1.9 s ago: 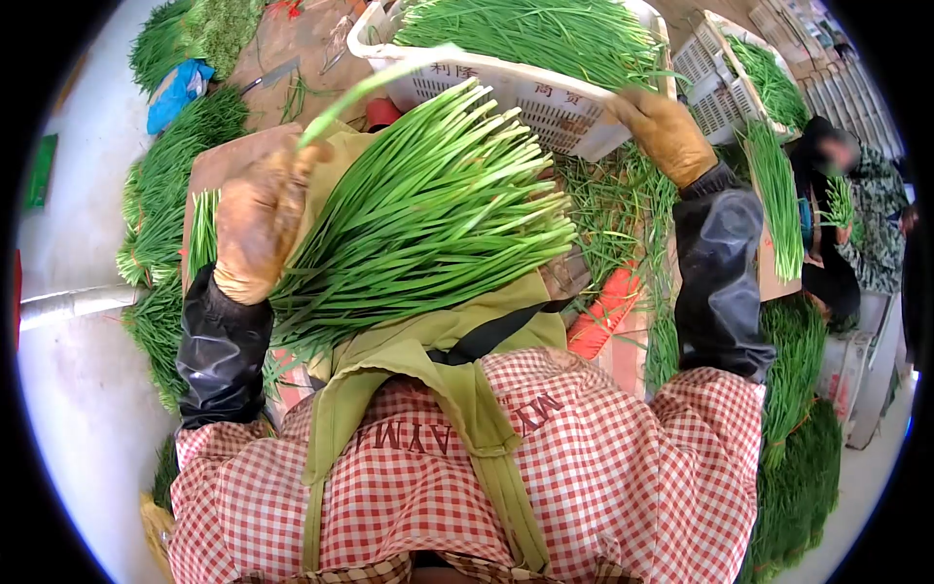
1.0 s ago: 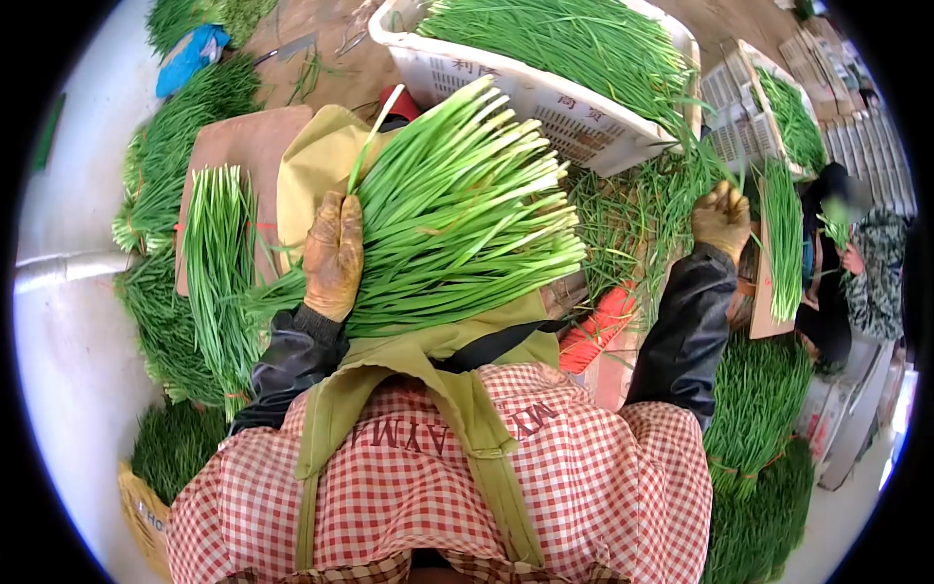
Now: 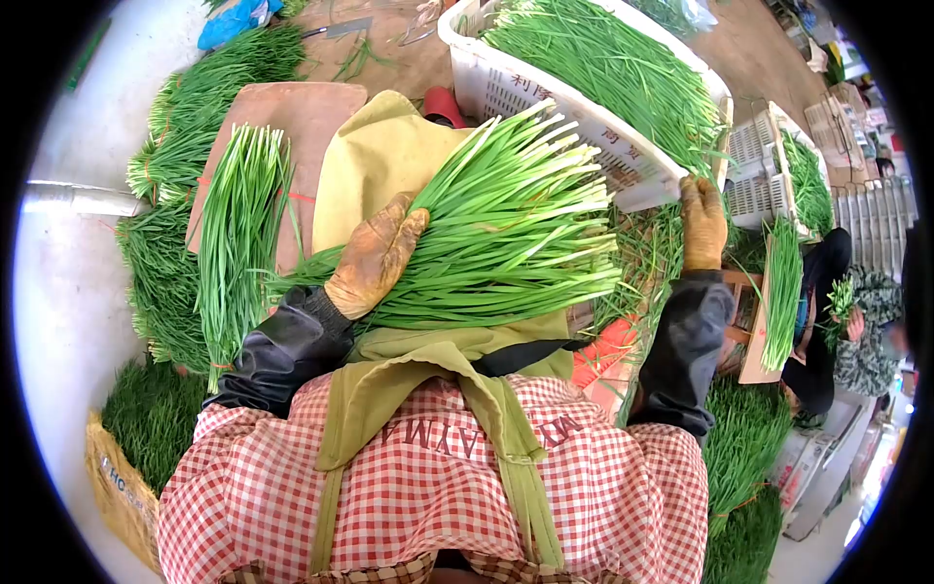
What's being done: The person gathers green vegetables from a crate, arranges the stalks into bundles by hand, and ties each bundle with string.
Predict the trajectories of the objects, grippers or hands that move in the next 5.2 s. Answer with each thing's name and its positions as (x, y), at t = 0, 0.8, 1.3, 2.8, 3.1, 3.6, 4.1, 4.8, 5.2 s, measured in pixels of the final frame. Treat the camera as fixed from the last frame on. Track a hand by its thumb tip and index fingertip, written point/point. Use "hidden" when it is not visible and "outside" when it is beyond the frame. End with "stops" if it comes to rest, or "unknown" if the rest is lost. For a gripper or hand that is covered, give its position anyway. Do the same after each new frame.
bunch of green garlic chives: (482, 234) (475, 233) (472, 232) (476, 226) (471, 216) (556, 126) (438, 222) (454, 226) (464, 235)
left hand: (426, 220)/(425, 206) (407, 191)/(409, 193) (407, 195)/(406, 188) (400, 288)/(397, 205) (388, 275)/(392, 214) (374, 208)/(410, 177) (341, 316)/(355, 327) (384, 335)/(398, 296) (406, 328)/(402, 275)
right hand: (685, 177)/(677, 176) (732, 237)/(711, 243) (561, 140)/(556, 131) (569, 243)/(574, 234) (579, 238)/(564, 240) (788, 271)/(780, 272) (587, 286)/(596, 280) (684, 199)/(671, 202) (560, 155)/(580, 139)

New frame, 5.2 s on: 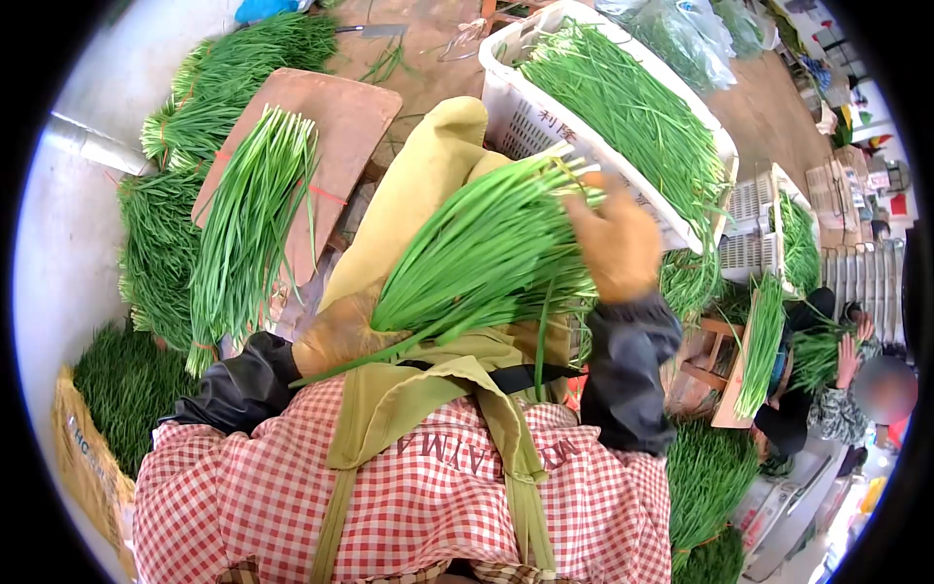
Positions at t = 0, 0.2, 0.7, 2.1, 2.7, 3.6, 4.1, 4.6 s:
bunch of green garlic chives: (479, 255) (461, 248) (491, 246) (480, 247) (485, 239) (475, 246) stops
left hand: (416, 337)/(417, 285) (413, 336)/(413, 279) (414, 324)/(425, 303) (395, 293)/(418, 274) (400, 289)/(411, 285) (394, 285)/(403, 285) (399, 284)/(409, 286) (392, 276)/(405, 282)
right hand: (583, 196)/(603, 184) (505, 195)/(517, 185) (710, 208)/(709, 198) (614, 307)/(605, 281) (613, 188)/(612, 201) (657, 187)/(637, 210) (590, 180)/(579, 208) (703, 219)/(691, 208)

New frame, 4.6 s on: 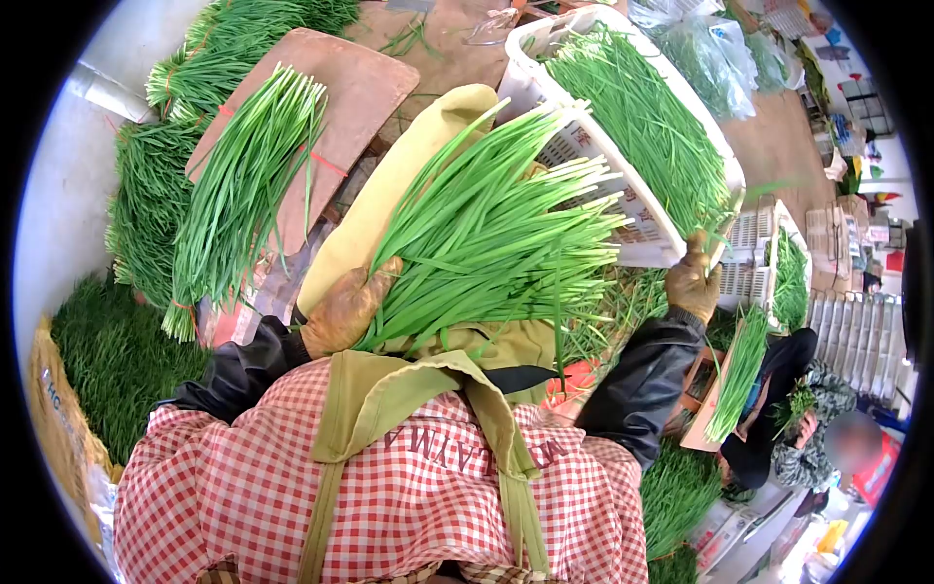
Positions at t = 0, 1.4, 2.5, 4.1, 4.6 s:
bunch of green garlic chives: (485, 241) (478, 242) (485, 252) (468, 257) (494, 264)
left hand: (396, 263)/(406, 269) (362, 272)/(371, 257) (411, 320)/(422, 309) (398, 333)/(415, 286) (417, 339)/(421, 280)
right hand: (709, 248)/(699, 235) (646, 266)/(646, 252) (584, 289)/(578, 278) (703, 273)/(699, 271) (559, 344)/(554, 330)

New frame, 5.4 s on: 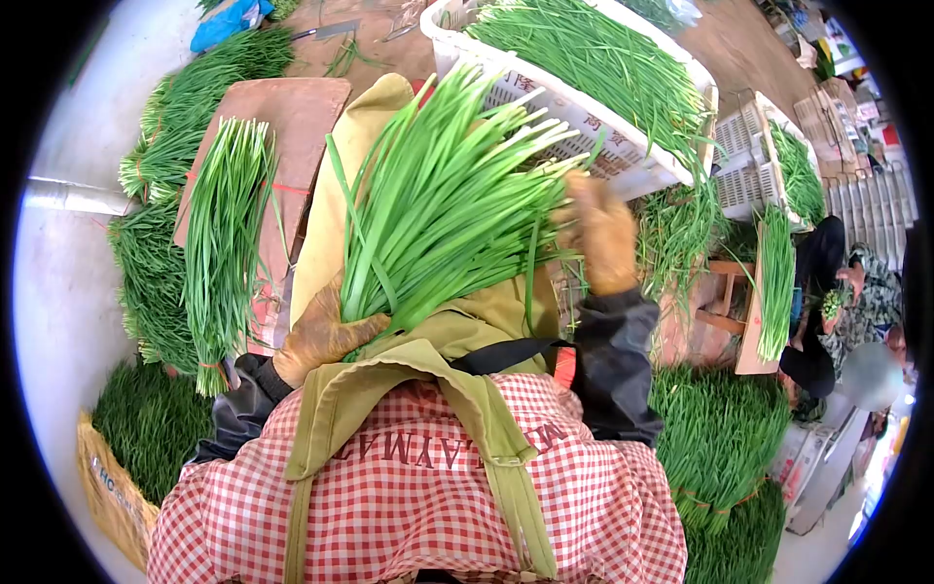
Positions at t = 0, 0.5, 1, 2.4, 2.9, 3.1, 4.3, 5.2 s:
bunch of green garlic chives: (438, 212) (449, 215) (472, 210) (471, 219) (452, 226) (455, 239) (468, 244) (474, 222)
left hand: (390, 322)/(381, 261) (388, 323)/(383, 266) (376, 315)/(381, 231) (459, 158)/(494, 160) (454, 144)/(497, 161) (460, 144)/(498, 164) (451, 206)/(474, 179) (463, 167)/(504, 176)
right hand: (576, 181)/(572, 194) (684, 192)/(677, 195) (600, 191)/(570, 166) (607, 89)/(575, 97) (529, 140)/(518, 130) (534, 130)/(531, 121) (681, 224)/(650, 211) (659, 141)/(594, 127)

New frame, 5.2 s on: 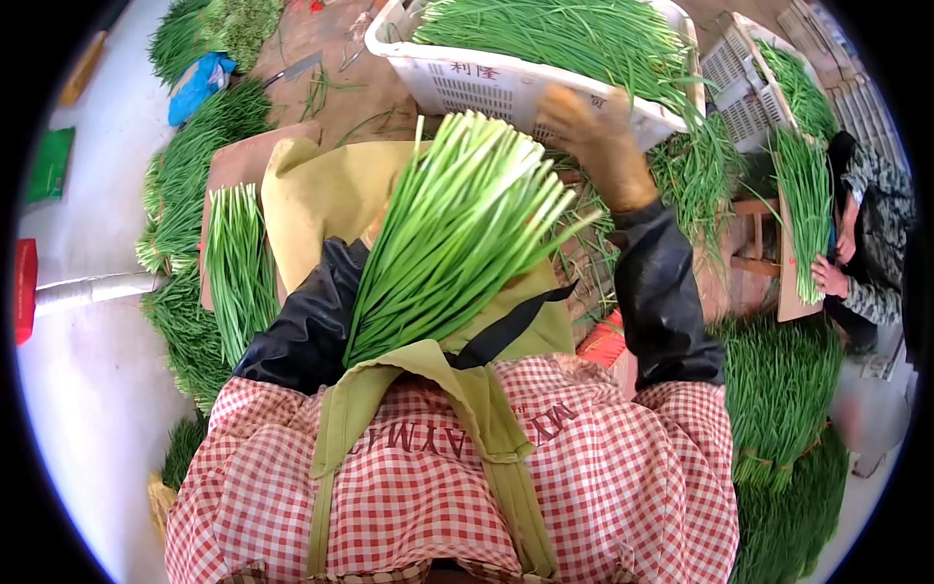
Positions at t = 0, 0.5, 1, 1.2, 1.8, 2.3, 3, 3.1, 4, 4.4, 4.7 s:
bunch of green garlic chives: (445, 241) (442, 264) (442, 280) (432, 260) outside (518, 38) (561, 15) (469, 57) (411, 161) (409, 160) (399, 165)
left hand: (419, 191)/(464, 186) (445, 180)/(486, 186) (481, 195)/(494, 196) (473, 153)/(497, 167) (453, 17)/(514, 24) (526, 99)/(546, 111) (423, 93)/(433, 45) (338, 117)/(356, 55) (313, 251)/(277, 209) stops
right hand: (618, 101)/(550, 103) (503, 157)/(488, 130) (507, 160)/(487, 148) (528, 110)/(513, 117) (482, 45)/(460, 34) (575, 55)/(534, 73) (421, 88)/(408, 57) (473, 119)/(468, 86) (652, 203)/(639, 203) (566, 111)/(552, 99) (496, 110)/(488, 104)

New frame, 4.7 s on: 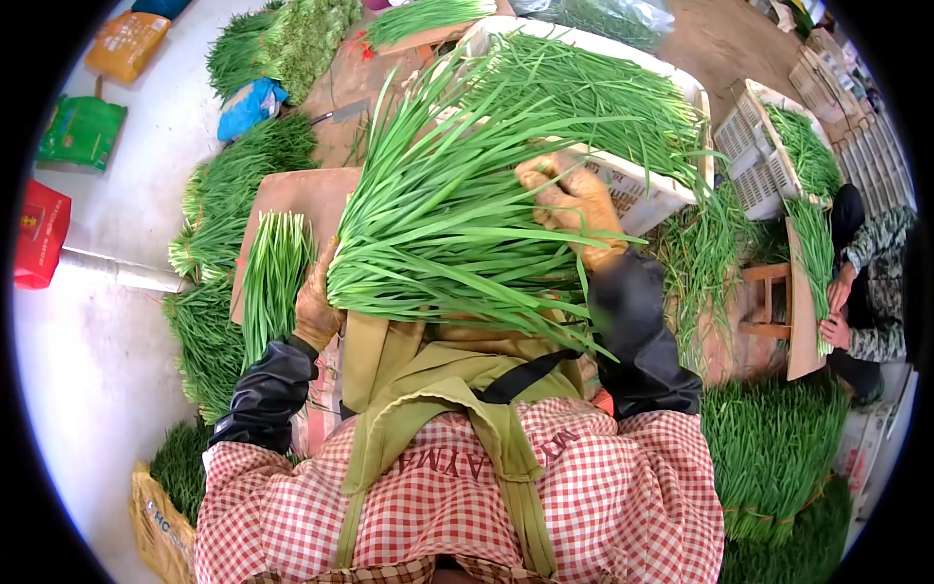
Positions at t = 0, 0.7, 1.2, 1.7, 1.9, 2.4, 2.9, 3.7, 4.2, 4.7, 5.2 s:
bunch of green garlic chives: (445, 219) (391, 314) (398, 294) (351, 292) (391, 277) (402, 295) (396, 284) (398, 291) (398, 293) (393, 282) (207, 346)
left hand: (360, 286)/(333, 241) (321, 276)/(360, 249) (299, 295)/(272, 260) (293, 333)/(298, 275) (246, 321)/(269, 277) (296, 270)/(300, 261) (291, 259)/(300, 257) (289, 286)/(293, 288) (252, 309)/(268, 310) (286, 380)/(309, 352) (178, 334)/(187, 300)
right hand: (535, 182)/(529, 176) (416, 58)/(418, 64) (391, 258)/(402, 263) (380, 252)/(392, 256) (380, 264)/(391, 266) (387, 272)/(396, 274) (391, 279)/(400, 280) (401, 279)/(412, 279) (407, 282)/(418, 282) (403, 284)/(409, 289) (186, 359)/(180, 338)

